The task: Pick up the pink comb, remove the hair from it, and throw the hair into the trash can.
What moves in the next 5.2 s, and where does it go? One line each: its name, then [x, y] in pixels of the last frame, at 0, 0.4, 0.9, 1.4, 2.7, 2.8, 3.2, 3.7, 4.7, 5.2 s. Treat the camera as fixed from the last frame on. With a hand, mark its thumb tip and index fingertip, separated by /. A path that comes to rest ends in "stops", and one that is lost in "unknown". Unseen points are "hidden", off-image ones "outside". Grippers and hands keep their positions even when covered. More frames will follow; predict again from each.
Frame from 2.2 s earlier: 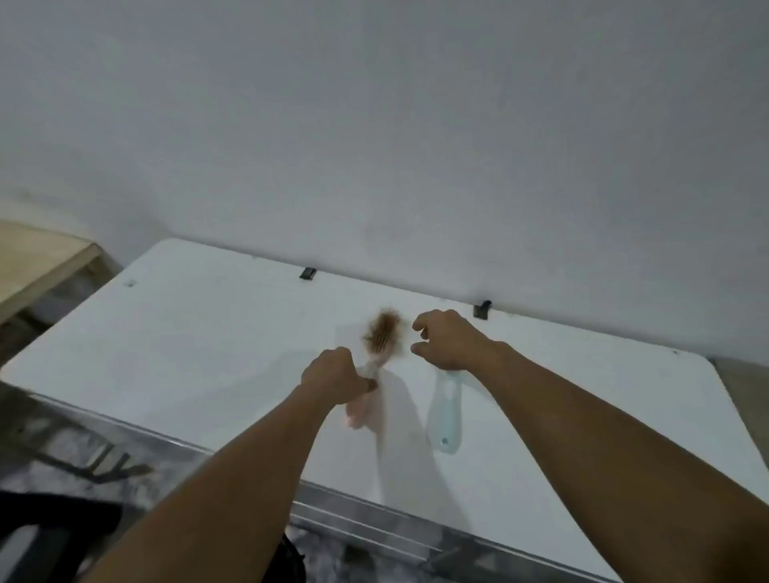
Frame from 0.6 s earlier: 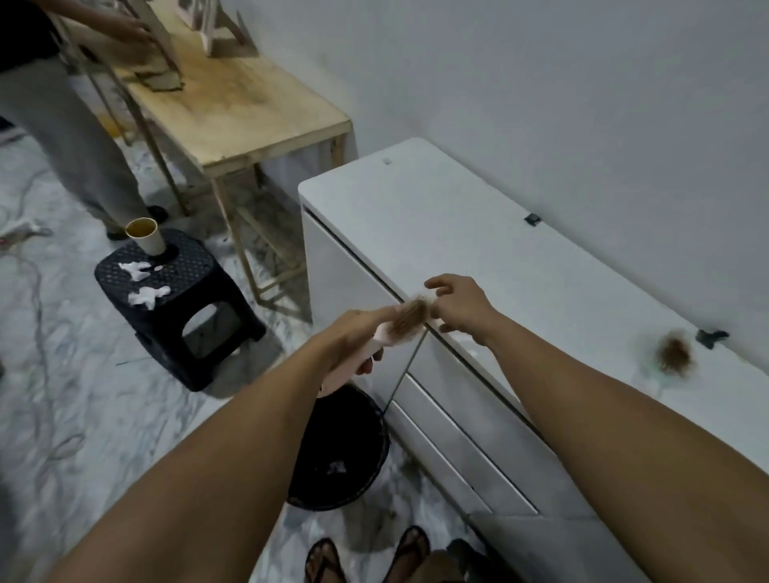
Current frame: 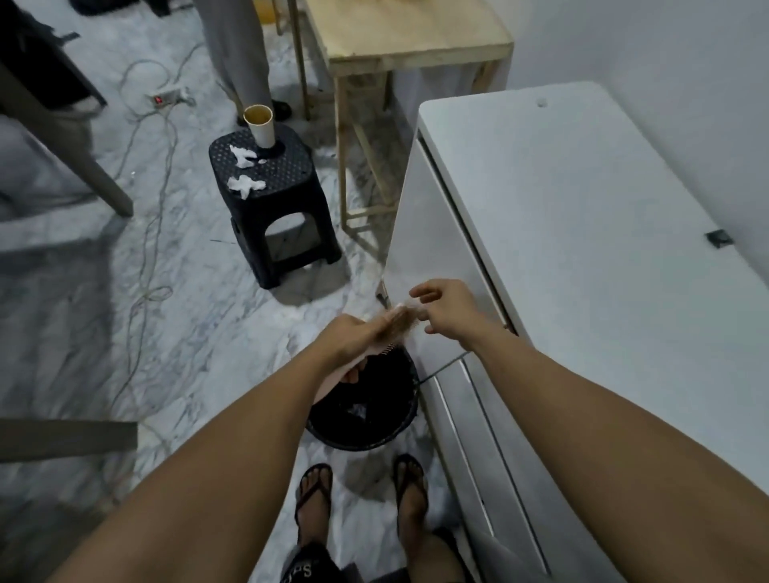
pink comb: [370, 346] [349, 386] [339, 400] [333, 412] [317, 398] [317, 398] [312, 397] stops
clump of brown hair: [398, 323] [367, 360] [356, 388] [354, 400] [360, 374] [354, 377] [350, 376] [352, 377] [348, 381] [355, 373]
left hand: [403, 309]/[381, 352] [359, 366]/[353, 391] [354, 392]/[346, 404] [349, 403]/[344, 415] [345, 382]/[335, 389] [343, 382]/[337, 389] [334, 374]/[327, 390] [338, 374]/[330, 389] [341, 373]/[333, 388] [332, 372]/[327, 385]
right hand: [413, 312]/[408, 299] [374, 358]/[378, 340] [368, 390]/[354, 376] [360, 394]/[357, 391] [372, 384]/[359, 368] [360, 385]/[349, 360] [365, 371]/[360, 370] [355, 386]/[345, 359] [350, 382]/[346, 371] [374, 370]/[366, 354]

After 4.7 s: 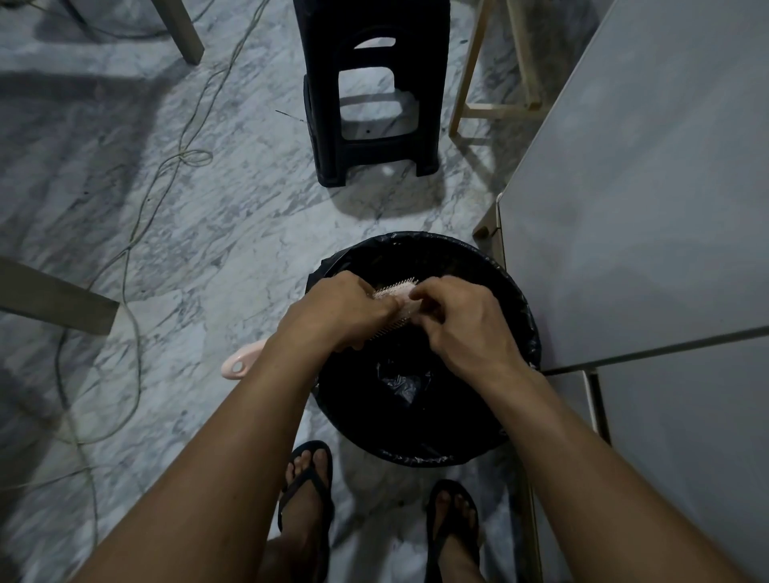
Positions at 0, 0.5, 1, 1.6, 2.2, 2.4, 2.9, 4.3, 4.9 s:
pink comb: [336, 322] [326, 318] [348, 312] [362, 312] [376, 323] [373, 323] [374, 323] [377, 311] [377, 303]
clump of brown hair: [410, 315] [428, 307] [419, 310] [432, 307] [433, 335] [432, 332] [429, 328] [443, 303] [438, 300]
left hand: [401, 293]/[375, 321] [383, 285]/[365, 311] [401, 282]/[386, 300] [371, 307]/[377, 317] [387, 323]/[393, 333] [385, 320]/[392, 331] [381, 321]/[393, 329] [386, 309]/[395, 314] [401, 268]/[402, 302]
right hand: [413, 318]/[410, 295] [469, 314]/[459, 278] [440, 305]/[431, 276] [465, 310]/[446, 270] [435, 286]/[430, 279] [443, 284]/[432, 272] [463, 273]/[460, 264] [457, 268]/[456, 255] [452, 273]/[450, 252]

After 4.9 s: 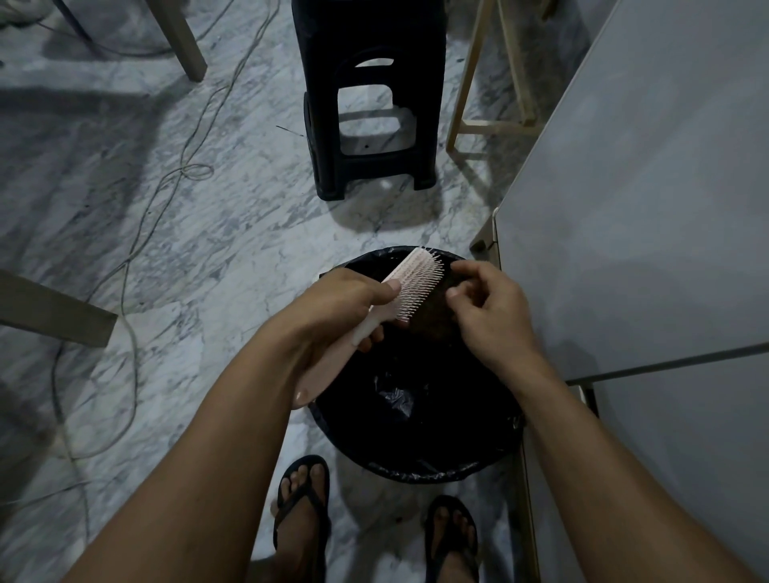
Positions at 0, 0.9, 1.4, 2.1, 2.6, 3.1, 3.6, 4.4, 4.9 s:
pink comb: [374, 319] [371, 316] [359, 312] [388, 329] [378, 329] [383, 328] [361, 306] [384, 328] [362, 359]
clump of brown hair: [434, 316] [431, 315] [430, 337] [427, 350] [418, 342] [424, 348] [400, 384] stops
left hand: [398, 284]/[399, 318] [388, 291]/[396, 312] [375, 282]/[380, 304] [394, 322]/[409, 323] [379, 327]/[403, 329] [389, 327]/[404, 331] [371, 301]/[387, 305] [385, 349]/[392, 340] [387, 434]/[353, 506]
right hand: [449, 289]/[446, 268] [424, 326]/[441, 275] [448, 292]/[436, 312] [407, 306]/[410, 270] [426, 291]/[428, 265] [472, 275]/[464, 266] [445, 297]/[434, 321] [465, 288]/[468, 274] [475, 349]/[460, 342]

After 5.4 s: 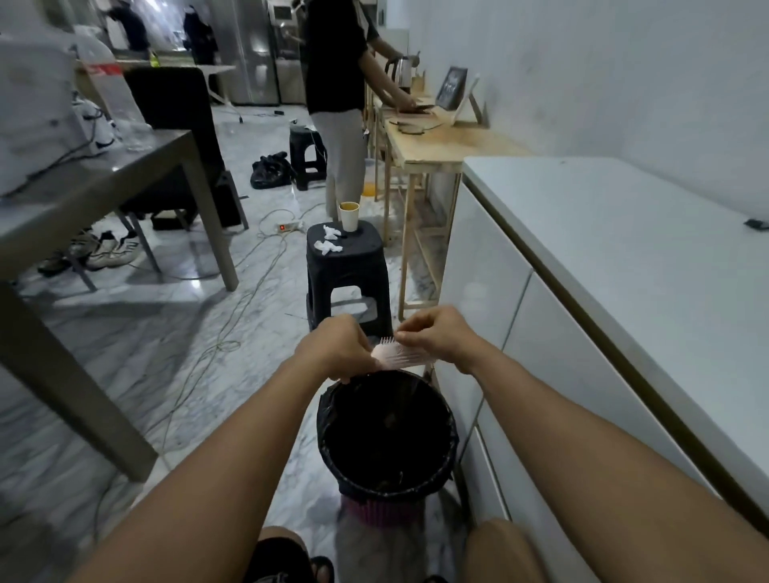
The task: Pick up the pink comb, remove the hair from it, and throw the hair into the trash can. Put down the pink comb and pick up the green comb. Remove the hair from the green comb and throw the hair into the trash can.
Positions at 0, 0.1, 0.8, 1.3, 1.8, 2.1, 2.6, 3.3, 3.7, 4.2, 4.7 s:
pink comb: [373, 358] [372, 352] [584, 251] outside outside outside outside outside hidden hidden hidden
green comb: hidden hidden hidden outside outside outside [539, 343] [365, 383] [356, 412] [358, 431] [357, 434]
clump of brown hair: hidden hidden hidden outside outside outside [643, 330] [395, 361] [380, 404] [387, 421] [374, 421]
left hand: [382, 363]/[373, 367] [383, 359]/[379, 350] [611, 263]/[613, 246] outside outside outside [658, 313]/[599, 353] [398, 359]/[380, 377] [386, 394]/[359, 423] [378, 417]/[352, 440] [367, 419]/[358, 440]
right hand: [393, 337]/[395, 333] [404, 321]/[405, 322] [699, 209]/[697, 205] outside outside outside [713, 305]/[655, 286] [424, 340]/[413, 341] [394, 394]/[386, 388] [414, 411]/[409, 409] [381, 432]/[375, 407]

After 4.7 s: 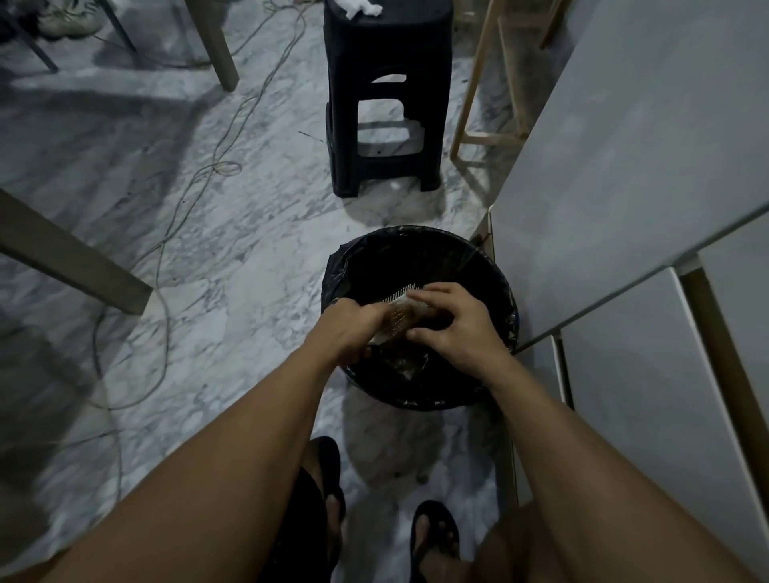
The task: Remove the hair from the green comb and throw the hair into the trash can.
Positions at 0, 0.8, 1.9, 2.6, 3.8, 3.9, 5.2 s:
clump of brown hair: [401, 317] [407, 325] [419, 322] [433, 312] [426, 330] [438, 322] [418, 337]
left hand: [391, 314]/[374, 341] [417, 300]/[377, 343] [402, 323]/[377, 343] [404, 306]/[372, 329] [389, 305]/[379, 339] [387, 301]/[379, 335] [384, 326]/[396, 339]
right hand: [410, 334]/[407, 296] [415, 320]/[414, 308] [443, 304]/[438, 300] [457, 324]/[445, 298] [446, 301]/[443, 296] [456, 301]/[454, 296] [422, 297]/[419, 293]

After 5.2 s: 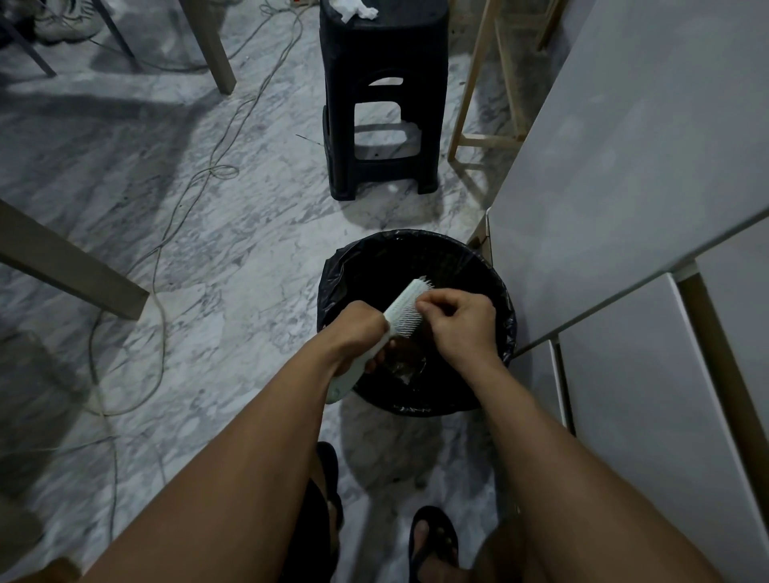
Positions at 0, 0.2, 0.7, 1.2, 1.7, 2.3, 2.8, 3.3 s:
green comb: [380, 335] [375, 328] [378, 330] [386, 324] [341, 304] [369, 305] [393, 258] hidden
clump of brown hair: [415, 343] [431, 325] [428, 327] [429, 334] [436, 337] [424, 364] [424, 364] hidden
left hand: [380, 332]/[393, 346] [373, 325]/[385, 339] [375, 325]/[387, 342] [382, 319]/[396, 336] [339, 300]/[351, 308] [380, 310]/[370, 297] [405, 280]/[403, 261] unknown
right hand: [419, 303]/[416, 299] [453, 298]/[444, 294] [444, 296]/[436, 291] [426, 296]/[451, 274] [473, 305]/[457, 320] [446, 320]/[454, 304] [486, 189]/[479, 157] unknown

